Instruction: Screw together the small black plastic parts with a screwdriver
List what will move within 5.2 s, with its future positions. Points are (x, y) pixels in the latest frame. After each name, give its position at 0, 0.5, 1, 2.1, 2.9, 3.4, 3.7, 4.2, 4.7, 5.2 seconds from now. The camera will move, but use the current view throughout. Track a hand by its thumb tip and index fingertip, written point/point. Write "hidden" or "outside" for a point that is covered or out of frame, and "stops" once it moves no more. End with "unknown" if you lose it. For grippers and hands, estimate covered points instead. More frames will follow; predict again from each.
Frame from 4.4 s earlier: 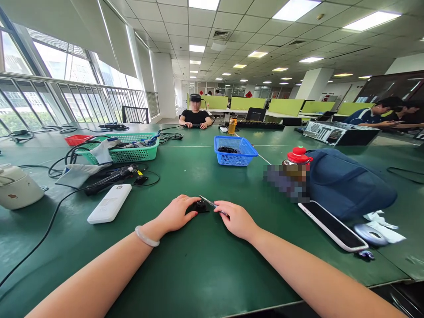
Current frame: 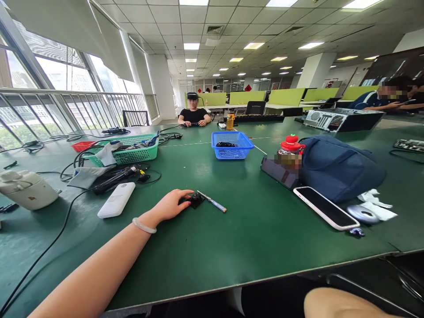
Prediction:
small screwdriver: (213, 201) (213, 201) (213, 201) (208, 199) (207, 212) (207, 211) (205, 212) (211, 202) (216, 198) (217, 200)
left hand: (190, 202)/(194, 192) (189, 202)/(193, 192) (199, 205)/(195, 189) (195, 202)/(197, 194) (196, 203)/(199, 196) (196, 203)/(200, 197) (196, 204)/(199, 197) (196, 204)/(198, 197) (198, 209)/(198, 196) (197, 203)/(197, 186)

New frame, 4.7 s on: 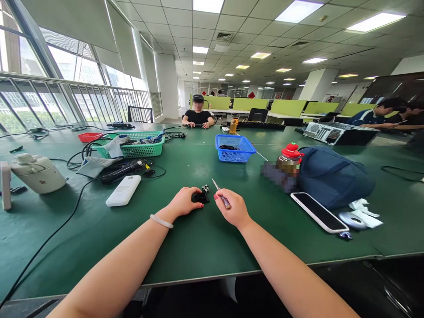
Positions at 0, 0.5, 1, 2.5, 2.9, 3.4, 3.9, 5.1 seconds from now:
small screwdriver: (221, 194) (222, 196) (215, 206) (217, 197) stops
black plastic housing: (199, 197) (200, 193) (200, 194) (195, 196) (166, 187) (165, 184) (165, 184) (152, 180)
left hand: (202, 205)/(201, 193) (202, 199)/(202, 183) (202, 201)/(205, 185) (195, 199)/(202, 191) (163, 189)/(166, 181) (166, 186)/(163, 183) (165, 186)/(162, 179) (157, 178)/(154, 176)
right hand: (217, 196)/(216, 201) (217, 195)/(218, 204) (209, 205)/(214, 216) (214, 198)/(210, 199) stops

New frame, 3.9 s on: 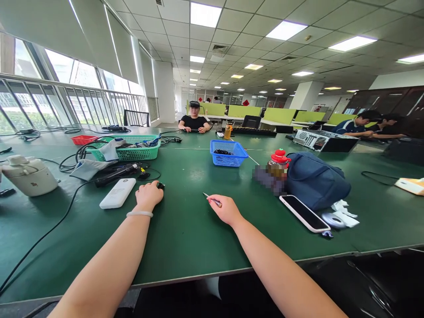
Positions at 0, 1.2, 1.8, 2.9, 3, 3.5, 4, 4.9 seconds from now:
black plastic housing: (160, 186) (147, 183) (147, 192) (150, 192) (150, 192) (150, 193) (150, 193) (150, 186)
left hand: (160, 188)/(157, 182) (152, 181)/(150, 178) (144, 185)/(146, 180) (144, 193)/(151, 186) (145, 194)/(151, 187) (148, 185)/(149, 183) unknown

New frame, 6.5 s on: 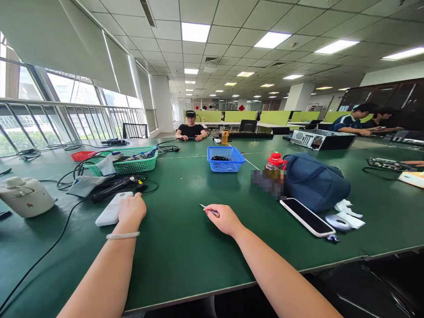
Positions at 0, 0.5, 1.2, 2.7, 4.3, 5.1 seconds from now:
black plastic housing: hidden hidden (146, 197) (145, 201) (201, 211) (201, 211)
left hand: (142, 204)/(140, 198) (139, 213)/(144, 205) (143, 199)/(147, 195) (142, 205)/(148, 197) (200, 215)/(205, 195) (199, 214)/(204, 196)

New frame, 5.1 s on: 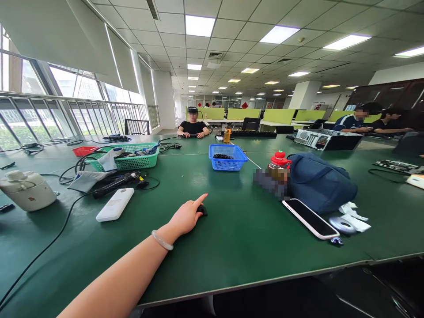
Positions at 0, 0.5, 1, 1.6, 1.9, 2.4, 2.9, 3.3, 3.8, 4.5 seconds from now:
small screwdriver: hidden (232, 215) (211, 221) (210, 222) (209, 221) (209, 220) (209, 220) (208, 220) (209, 217) (220, 215)
small black plastic insert: hidden hidden hidden hidden hidden hidden hidden (201, 206) (207, 204) (214, 202)
left hand: (199, 213)/(205, 194) (202, 214)/(201, 203) (202, 215)/(201, 206) (201, 215)/(202, 206) (201, 214)/(203, 206) (201, 215)/(204, 203) (202, 213)/(203, 203) (201, 213)/(203, 202) (201, 213)/(203, 201) (201, 215)/(202, 198)

